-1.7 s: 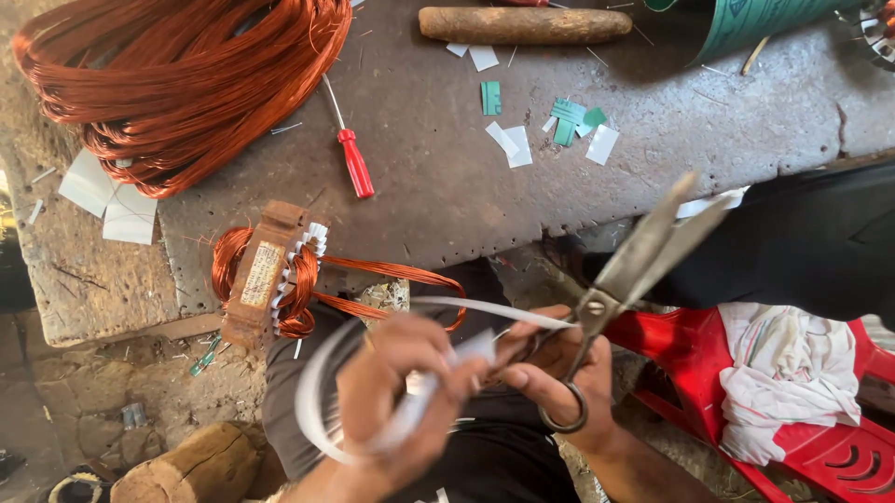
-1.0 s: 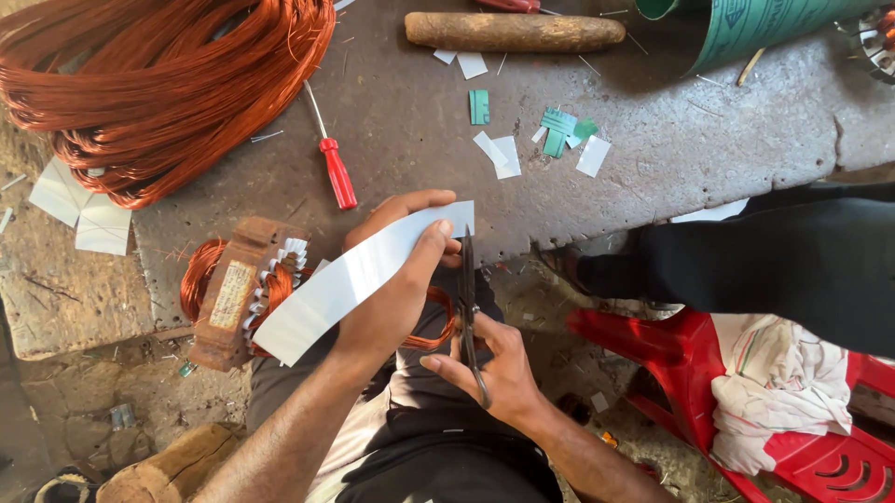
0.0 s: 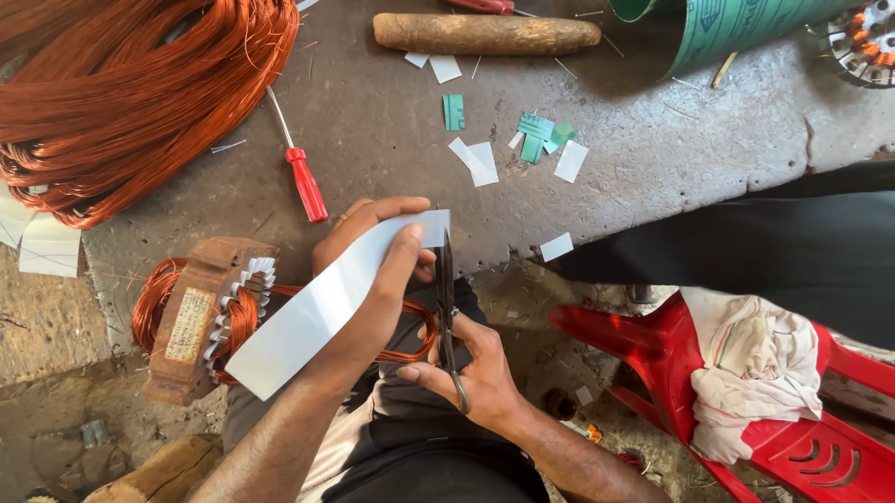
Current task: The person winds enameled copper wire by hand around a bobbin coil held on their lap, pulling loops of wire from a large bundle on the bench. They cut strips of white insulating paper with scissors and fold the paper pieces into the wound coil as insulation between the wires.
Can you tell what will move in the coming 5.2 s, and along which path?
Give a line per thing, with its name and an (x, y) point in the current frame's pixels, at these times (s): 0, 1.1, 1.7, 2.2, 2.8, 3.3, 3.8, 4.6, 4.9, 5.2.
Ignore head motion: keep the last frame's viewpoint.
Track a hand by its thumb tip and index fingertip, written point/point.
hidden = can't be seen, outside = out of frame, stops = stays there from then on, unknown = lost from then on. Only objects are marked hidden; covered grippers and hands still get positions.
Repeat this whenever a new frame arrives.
large metal scissors: (446, 310) (458, 270) (462, 268) (465, 272) (464, 281) (464, 276) (463, 282) (433, 265) (435, 303) (431, 271)
white insulating paper strip: (333, 293) (331, 239) (331, 229) (145, 449) (281, 221) (48, 121) (243, 268) (438, 303) (438, 273) (446, 235)
left hand: (412, 227)/(428, 207) (440, 175)/(446, 149) (443, 175)/(447, 153) (266, 219)/(265, 165) (117, 94)/(112, 78) outside/(46, 65) (418, 177)/(413, 153) (399, 191)/(399, 165) stops
right hand: (406, 372)/(426, 349) (419, 327)/(441, 320) (424, 324)/(443, 319) (428, 330)/(438, 321) (425, 336)/(439, 325) (427, 331)/(440, 321) (432, 343)/(442, 322) (401, 347)/(414, 319) (398, 340)/(408, 291) (399, 340)/(426, 341)

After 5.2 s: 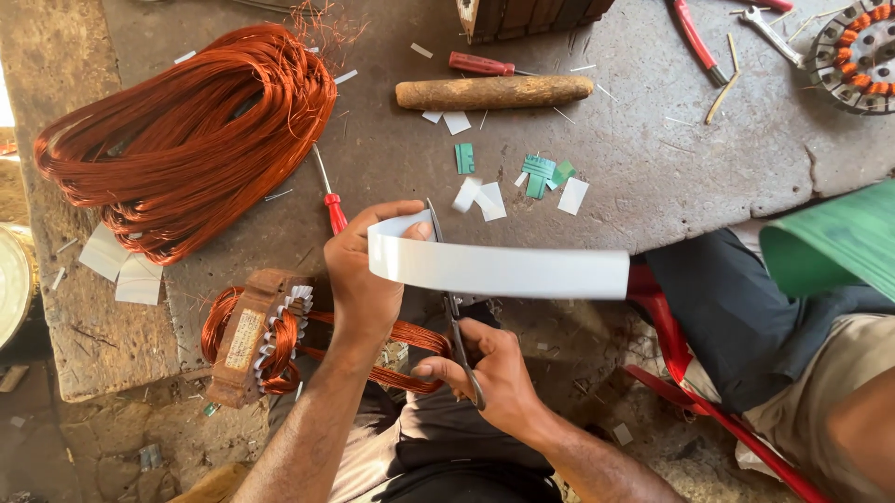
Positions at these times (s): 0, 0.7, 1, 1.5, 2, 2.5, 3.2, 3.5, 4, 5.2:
large metal scissors: (450, 302) (449, 326) (448, 311) (449, 311) (452, 340) (596, 294) (502, 218) (574, 249) (472, 317) (468, 314)
white insulating paper strip: (461, 268) (444, 297) (406, 327) (389, 334) (403, 296) (374, 304) (409, 313) (408, 316) (406, 318) (392, 284)
left hand: (424, 227)/(421, 209) (418, 224)/(419, 206) (418, 227)/(419, 207) (412, 227)/(417, 206) (426, 229)/(423, 208) (415, 220)/(422, 199) (424, 228)/(430, 210) (425, 230)/(430, 209) (441, 238)/(440, 216) (446, 237)/(445, 215)
right hand: (419, 366)/(446, 368) (417, 366)/(443, 362) (416, 374)/(437, 353) (419, 369)/(439, 347) (418, 364)/(438, 354) (567, 287)/(585, 269) (526, 263)/(524, 205) (529, 249)/(541, 221) (444, 374)/(462, 359) (432, 373)/(465, 373)

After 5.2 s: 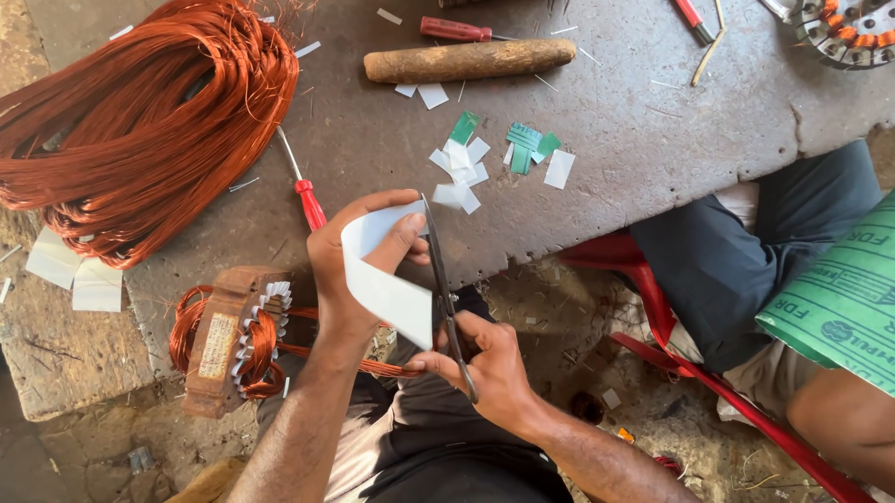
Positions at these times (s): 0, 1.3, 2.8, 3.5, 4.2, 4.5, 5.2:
white insulating paper strip: (361, 277) (316, 266) (358, 247) (375, 239) (376, 238) (378, 237) (400, 230)
right hand: (413, 364)/(449, 360) (411, 364)/(445, 357) (407, 369)/(439, 347) (406, 370)/(439, 347) (408, 368)/(443, 354) (407, 370)/(441, 350) (405, 370)/(435, 343)

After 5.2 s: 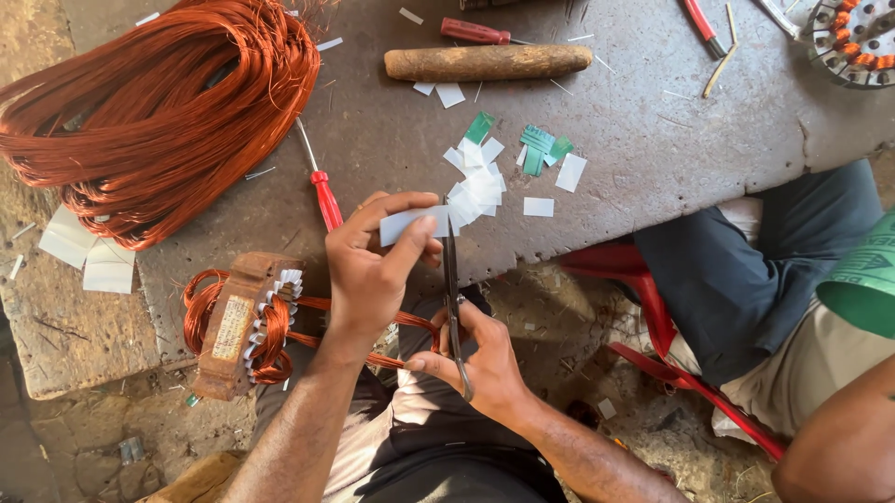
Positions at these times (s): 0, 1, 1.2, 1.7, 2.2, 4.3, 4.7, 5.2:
large metal scissors: (453, 300) (454, 301) (453, 301) (453, 300) (451, 300) (617, 138) stops
left hand: (426, 221)/(432, 202) (419, 220)/(421, 197) (424, 223)/(426, 200) (422, 222)/(428, 201) (426, 224)/(427, 200) (342, 404)/(332, 390) (335, 387)/(287, 358) (45, 391)/(48, 377)
right hand: (410, 364)/(440, 339) (409, 365)/(437, 336) (408, 362)/(436, 336) (412, 360)/(447, 347) (409, 359)/(444, 348) outside (537, 353)/(559, 335) (561, 312)/(564, 298)

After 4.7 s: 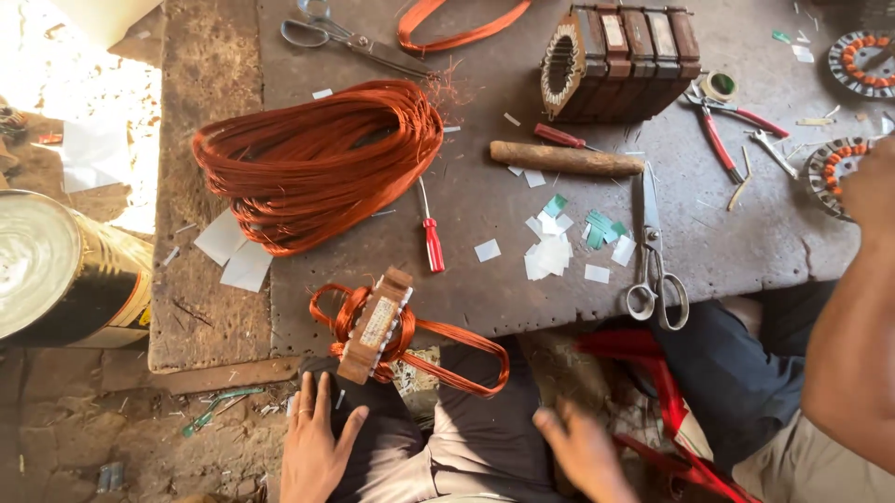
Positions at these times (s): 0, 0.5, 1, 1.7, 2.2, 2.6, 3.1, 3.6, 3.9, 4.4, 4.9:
stator core with copper coils: (376, 324) (376, 324) (376, 324) (376, 324) (376, 324) (376, 324) (376, 324) (368, 318) (364, 317) (355, 310) (368, 321)
green insulating paper piece: (598, 221) (598, 221) (598, 221) (584, 213) (478, 364) (457, 397) (413, 325) hidden hidden hidden hidden
left hand: (360, 411)/(319, 376) (216, 333)/(214, 324) (255, 329)/(256, 330) (228, 410)/(226, 388) unknown
right hand: (547, 410)/(566, 398) (584, 365)/(586, 354) (574, 275)/(580, 266) (590, 214)/(601, 205) (506, 361)/(507, 335) (464, 426)/(470, 386) (422, 342)/(427, 324) (402, 328)/(408, 313) (404, 329)/(401, 311) (432, 335)/(421, 303) (604, 252)/(602, 233)

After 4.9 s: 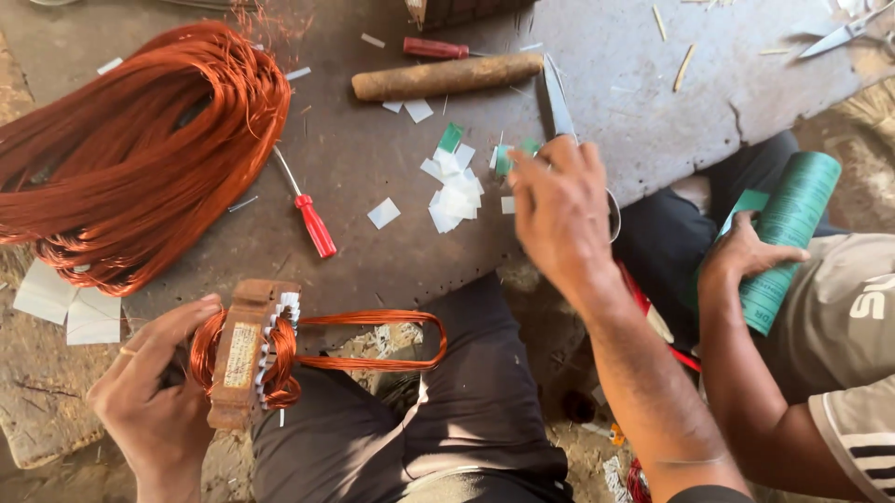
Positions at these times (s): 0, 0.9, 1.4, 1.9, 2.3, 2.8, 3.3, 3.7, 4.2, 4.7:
green insulating paper piece: (503, 159) (484, 236) (484, 240) (484, 269) (432, 386) (396, 436) (327, 357) (325, 352) hidden hidden
left hand: (207, 325)/(204, 308) (184, 308)/(183, 302) (174, 460)/(162, 445) (417, 419)/(409, 404) (412, 397)/(407, 381) (386, 456)/(365, 433) (205, 375)/(208, 343) (226, 376)/(225, 345) (224, 377)/(223, 354) (218, 374)/(221, 343)
right hand: (519, 177)/(511, 155) (491, 259)/(487, 238) (482, 268)/(491, 244) (477, 281)/(488, 269) (430, 407)/(430, 378) (392, 443)/(385, 418) (321, 371)/(323, 354) (318, 365)/(312, 346) (310, 367)/(310, 352) (326, 381)/(303, 358)

